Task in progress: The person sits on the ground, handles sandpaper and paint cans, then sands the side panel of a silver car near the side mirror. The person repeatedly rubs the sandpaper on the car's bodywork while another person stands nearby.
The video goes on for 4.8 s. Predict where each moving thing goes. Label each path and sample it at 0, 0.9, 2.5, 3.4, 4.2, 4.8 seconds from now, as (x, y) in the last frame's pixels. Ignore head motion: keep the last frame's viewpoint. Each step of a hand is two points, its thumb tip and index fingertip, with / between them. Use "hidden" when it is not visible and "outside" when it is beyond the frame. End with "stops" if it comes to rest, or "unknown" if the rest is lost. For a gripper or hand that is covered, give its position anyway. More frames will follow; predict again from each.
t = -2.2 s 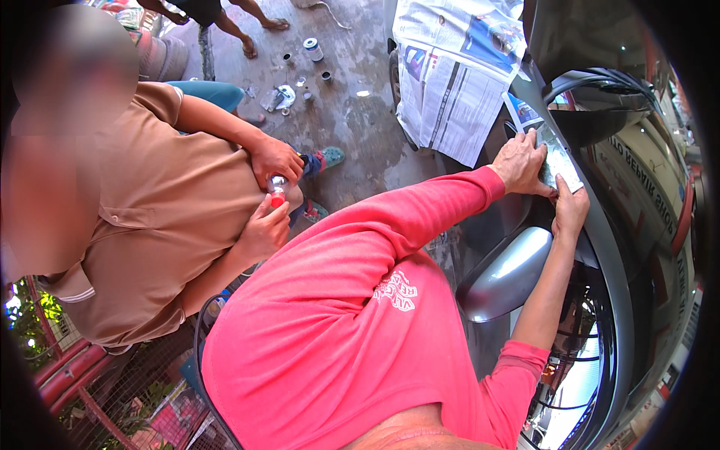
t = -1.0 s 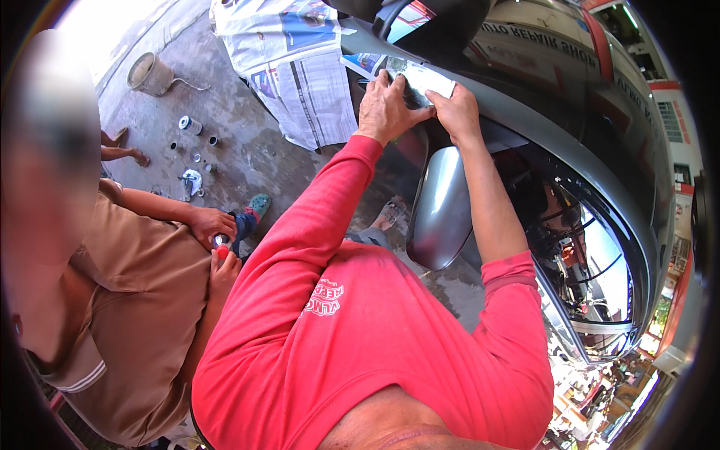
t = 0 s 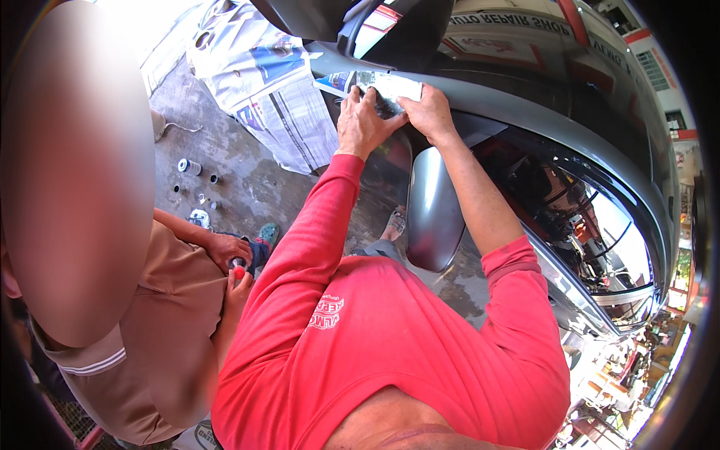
glossy gray painted sample card: (389, 91) (386, 89) (329, 120) (272, 160) (276, 142) (336, 102)
folded newspaper scrap: (336, 83) (339, 87) (366, 111) (348, 114) (351, 109) (331, 147)
left hand: (404, 117)/(370, 91) (400, 113)/(366, 93) (340, 141)/(317, 119) (263, 156)/(269, 148) (290, 138)/(277, 123) (217, 85)/(129, 43)
right hand: (399, 98)/(404, 90) (395, 95)/(394, 88) (387, 104)/(373, 108) (352, 110)/(349, 118) (363, 108)/(340, 87) (346, 112)/(338, 108)

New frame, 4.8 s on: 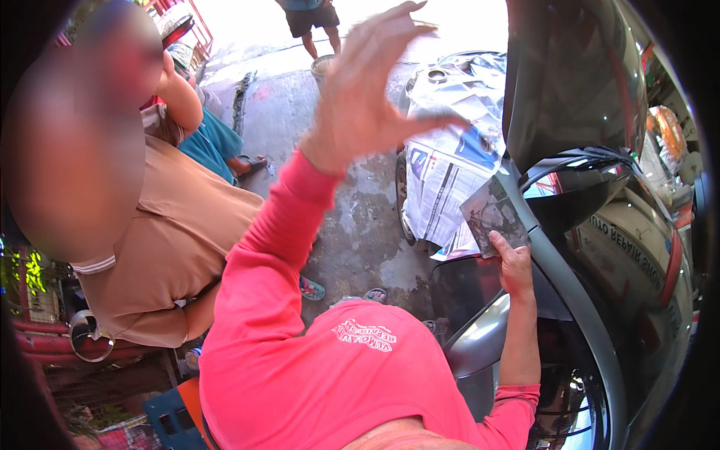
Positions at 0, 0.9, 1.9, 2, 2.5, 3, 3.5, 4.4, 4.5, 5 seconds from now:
glossy gray painted sample card: (493, 216) (485, 219) hidden hidden hidden (455, 231) (450, 240) (413, 213) (404, 220) (413, 198)
folded newspaper scrap: (459, 244) (450, 247) hidden hidden (445, 259) (430, 265) (424, 275) (370, 231) (360, 232) (379, 208)
left hand: (455, 129)/(439, 22) (410, 207)/(399, 203) (655, 353)/(658, 336) (660, 350)/(662, 335) (499, 276)/(495, 267) (340, 300)/(333, 296) (344, 314)/(336, 313) (213, 138)/(265, 144) (306, 106)/(333, 129) (497, 63)/(477, 82)
right hand: (494, 231)/(490, 221) (484, 239)/(481, 231) (478, 235)/(476, 225) (476, 232)/(474, 222) (466, 242)/(463, 234) (455, 248)/(455, 253) (451, 255)/(452, 264) (404, 229)/(406, 220) (397, 233)/(401, 224) (408, 205)/(406, 202)

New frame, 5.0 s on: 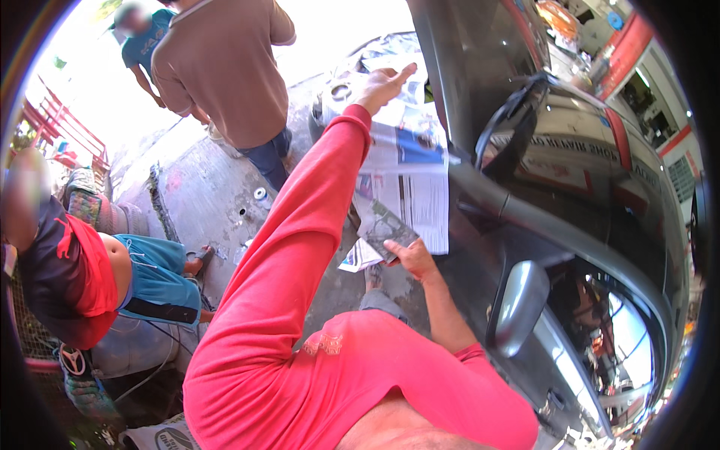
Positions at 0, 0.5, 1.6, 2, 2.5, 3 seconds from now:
glossy gray painted sample card: (386, 231) (378, 192) (383, 202) (375, 203) (371, 220) (305, 258)
folded newspaper scrap: (360, 256) (357, 222) (372, 227) (360, 239) (346, 252) (288, 288)
left hand: (412, 62)/(396, 88) (423, 61)/(420, 64) (427, 57)/(423, 62) (425, 65)/(419, 69) (309, 226)/(307, 234) (276, 303)/(279, 306)
right hand: (384, 240)/(381, 237) (390, 212)/(384, 205) (378, 207)/(378, 214) (368, 208)/(367, 213) (374, 226)/(369, 225) (307, 265)/(306, 265)

